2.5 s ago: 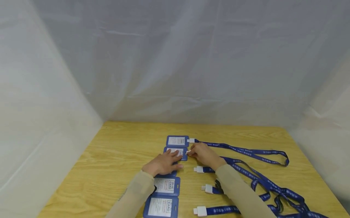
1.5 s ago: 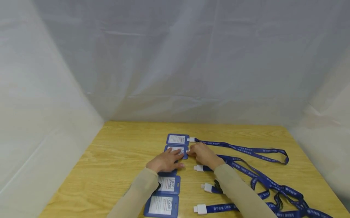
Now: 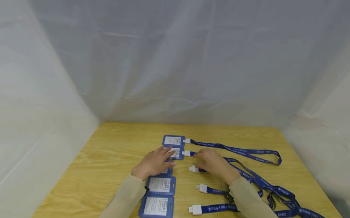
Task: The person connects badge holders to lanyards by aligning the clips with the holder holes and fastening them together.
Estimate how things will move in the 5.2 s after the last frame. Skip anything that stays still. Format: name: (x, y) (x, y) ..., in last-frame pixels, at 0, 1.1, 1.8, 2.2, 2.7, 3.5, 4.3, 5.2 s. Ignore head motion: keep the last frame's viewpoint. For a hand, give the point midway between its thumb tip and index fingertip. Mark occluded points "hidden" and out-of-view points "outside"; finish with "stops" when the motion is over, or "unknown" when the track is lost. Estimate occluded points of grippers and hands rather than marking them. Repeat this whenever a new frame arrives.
blue lanyard with white clip: (202, 170) (200, 162) (199, 161) (199, 162) (198, 163) (195, 166) (193, 167) (191, 167)
blue badge holder: (163, 170) (160, 168) (160, 168) (162, 167) (165, 167) hidden (170, 167) (170, 166)
left hand: (171, 155) (167, 161) (164, 168) (165, 169) (169, 170) unknown
right hand: (189, 160) (188, 160) (187, 159) (186, 160) (186, 162) (183, 166) stops

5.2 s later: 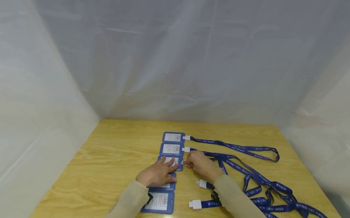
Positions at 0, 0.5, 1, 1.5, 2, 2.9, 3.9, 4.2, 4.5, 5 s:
blue lanyard with white clip: (211, 186) (211, 186) (211, 186) (211, 186) (211, 186) (211, 186) (207, 175) (206, 175) stops
right hand: (181, 162) (180, 161) (179, 162) (179, 162) (182, 159) (191, 173) (192, 172) (191, 174) (191, 173) (190, 169)

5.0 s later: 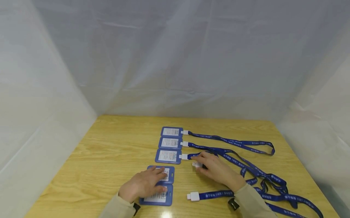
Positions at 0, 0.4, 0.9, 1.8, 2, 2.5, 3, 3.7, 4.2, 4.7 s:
blue lanyard with white clip: (204, 166) (203, 166) (200, 167) (193, 173) (192, 172) (191, 172) (191, 172) (190, 172) (194, 173) (196, 173)
blue badge holder: (161, 174) (162, 174) (164, 174) (167, 173) stops
right hand: (188, 163) (189, 165) (189, 167) (180, 173) (180, 173) (180, 173) (179, 173) (178, 173) (186, 171) (186, 193)

